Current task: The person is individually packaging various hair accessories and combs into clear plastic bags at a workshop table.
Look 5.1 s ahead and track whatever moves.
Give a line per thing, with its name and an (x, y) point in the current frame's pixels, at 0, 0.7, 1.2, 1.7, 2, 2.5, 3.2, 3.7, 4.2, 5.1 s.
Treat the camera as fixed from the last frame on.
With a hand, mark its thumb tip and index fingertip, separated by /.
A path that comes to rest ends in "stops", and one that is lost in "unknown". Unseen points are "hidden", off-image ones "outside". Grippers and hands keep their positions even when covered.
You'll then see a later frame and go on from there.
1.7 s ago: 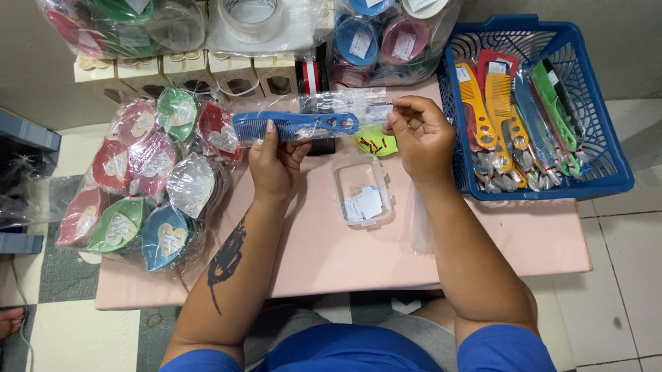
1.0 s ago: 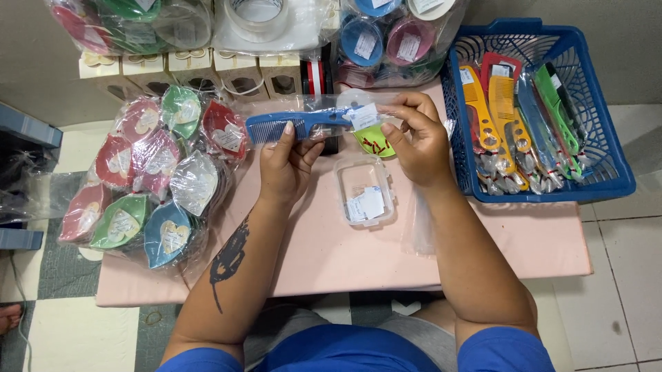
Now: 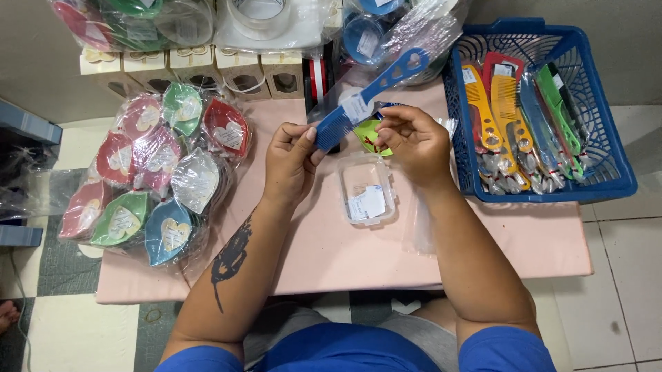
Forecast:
blue comb in clear plastic bag: (369, 97) (390, 114) (395, 113) (390, 114) (393, 116) (392, 111) (394, 111) (386, 115) (384, 117) (380, 119)
left hand: (310, 130)/(307, 131) (329, 141)/(323, 138) (345, 152)/(339, 147) (344, 152)/(339, 146) (342, 150)/(336, 146) (342, 150)/(337, 145) (342, 150)/(338, 142) (339, 145)/(346, 144) (346, 156)/(345, 142) (347, 158)/(348, 147)
right hand: (381, 130)/(386, 110) (395, 122)/(396, 124) (394, 126)/(394, 123) (393, 123)/(393, 120) (395, 122)/(392, 120) (397, 122)/(395, 123) (394, 120)/(394, 120) (379, 131)/(384, 125) (377, 134)/(380, 129) (378, 133)/(381, 130)

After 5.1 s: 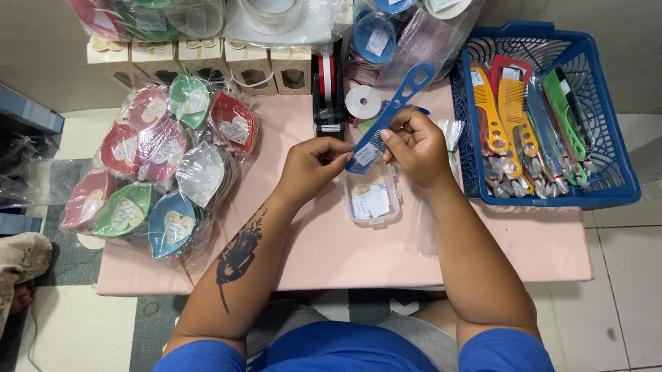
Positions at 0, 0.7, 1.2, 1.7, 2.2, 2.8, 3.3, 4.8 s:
blue comb in clear plastic bag: (388, 117) (391, 128) (394, 131) (390, 126) (382, 130) (373, 134) (374, 134) (380, 136)
left hand: (353, 156)/(354, 144) (348, 148)/(349, 145) (349, 147)/(349, 146) (344, 145)/(349, 147) (349, 148)/(353, 151) (349, 147)/(347, 158) (347, 148)/(346, 169) (349, 148)/(347, 173)
right hand: (385, 131)/(387, 128) (389, 132)/(386, 120) (404, 118)/(391, 123) (377, 135)/(380, 138) (363, 150)/(374, 154) (362, 156)/(371, 156) (364, 156)/(370, 156) (357, 161)/(368, 166)

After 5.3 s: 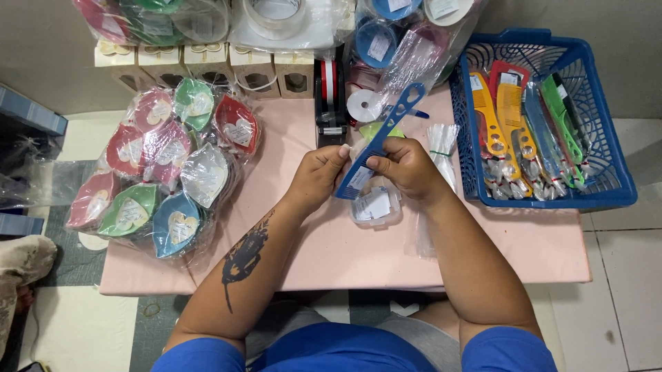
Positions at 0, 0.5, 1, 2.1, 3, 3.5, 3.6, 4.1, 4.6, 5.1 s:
blue comb in clear plastic bag: (381, 138) (379, 136) (385, 144) (394, 162) (378, 124) (386, 124) (389, 124) (379, 132) (335, 107) (313, 119)
left hand: (346, 144)/(347, 173) (351, 148)/(349, 175) (360, 156)/(352, 186) (363, 171)/(357, 185) (345, 149)/(337, 164) (358, 160)/(347, 165) (358, 158)/(347, 160) (362, 165)/(359, 153) (353, 149)/(343, 143) (342, 138)/(342, 140)
right hand: (360, 159)/(369, 163) (363, 157)/(365, 145) (364, 167)/(365, 159) (435, 128)/(462, 74) (394, 133)/(395, 120) (369, 146)/(372, 158) (374, 142)/(376, 155) (378, 139)/(379, 150) (359, 159)/(360, 151) (357, 161)/(361, 122)

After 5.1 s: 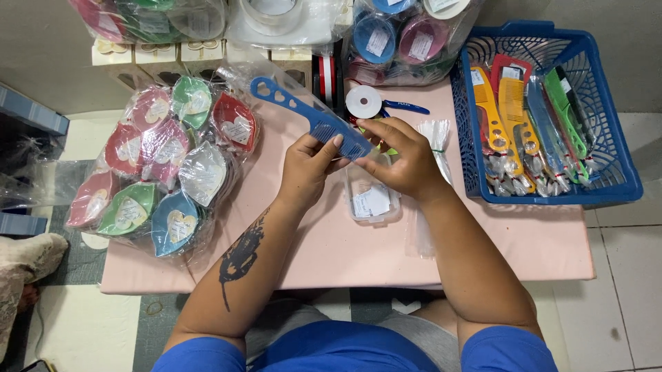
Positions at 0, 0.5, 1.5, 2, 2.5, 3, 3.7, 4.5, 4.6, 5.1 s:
blue comb in clear plastic bag: (311, 116) (311, 140) (313, 137) (312, 137) (313, 140) (279, 125) (267, 118) stops
left hand: (341, 135)/(341, 137) (343, 137)/(348, 130) (316, 129)/(340, 125) (335, 136)/(338, 127) (351, 141)/(346, 134) (318, 114)/(314, 118) (295, 107)/(292, 108) stops
right hand: (356, 158)/(359, 119) (365, 139)/(358, 132) (359, 167)/(350, 141) (362, 162)/(351, 142) (367, 147)/(365, 145) (384, 151)/(380, 146) (336, 120)/(333, 118) (332, 130)/(332, 135) (334, 133)/(334, 139) (338, 137)/(339, 140)

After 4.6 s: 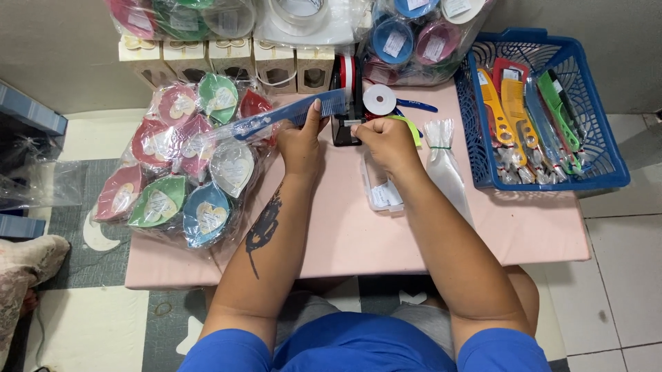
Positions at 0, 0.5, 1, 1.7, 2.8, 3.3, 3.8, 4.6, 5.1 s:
blue comb in clear plastic bag: (289, 114) (291, 115) (304, 116) (309, 117) (321, 126) (322, 126) (319, 126) (334, 131) (359, 145)
left hand: (318, 102)/(313, 105) (321, 101)/(317, 106) (339, 108)/(335, 112) (335, 110)/(336, 113) (353, 113)/(343, 147) (355, 113)/(347, 144) (350, 113)/(344, 139) (372, 127)/(370, 141) (354, 125)/(354, 133)
right hand: (355, 128)/(354, 134) (356, 132)/(356, 135) (358, 114)/(388, 78) (382, 108)/(383, 102) (362, 124)/(362, 121) (361, 126)/(357, 116) (364, 132)/(355, 115) (381, 135)/(378, 128) (372, 151)/(366, 145)

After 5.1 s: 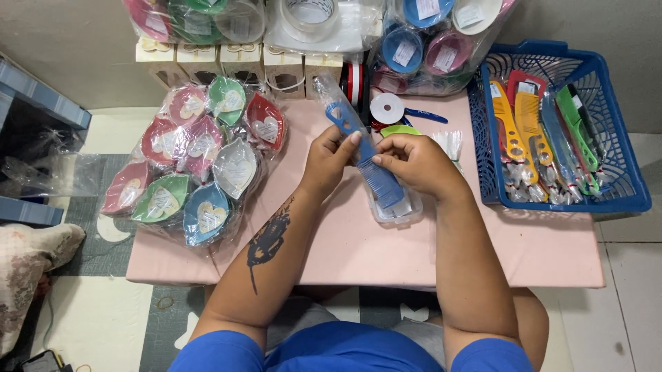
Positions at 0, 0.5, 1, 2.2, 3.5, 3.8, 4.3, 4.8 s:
blue comb in clear plastic bag: (363, 153) (369, 160) (375, 171) (367, 185) (368, 200) (366, 203) (363, 205) (352, 205)
left hand: (359, 133)/(359, 141) (356, 133)/(360, 144) (367, 145)/(367, 154) (362, 136)/(360, 134) (375, 148)/(375, 146) (377, 151)/(376, 151) (380, 155)/(376, 147) (384, 161)/(375, 153)
right hand: (376, 160)/(370, 154) (377, 148)/(375, 140) (376, 146)/(378, 135) (384, 138)/(388, 131) (381, 143)/(381, 138) (381, 145)/(383, 139) (391, 143)/(391, 125) (390, 160)/(385, 154)

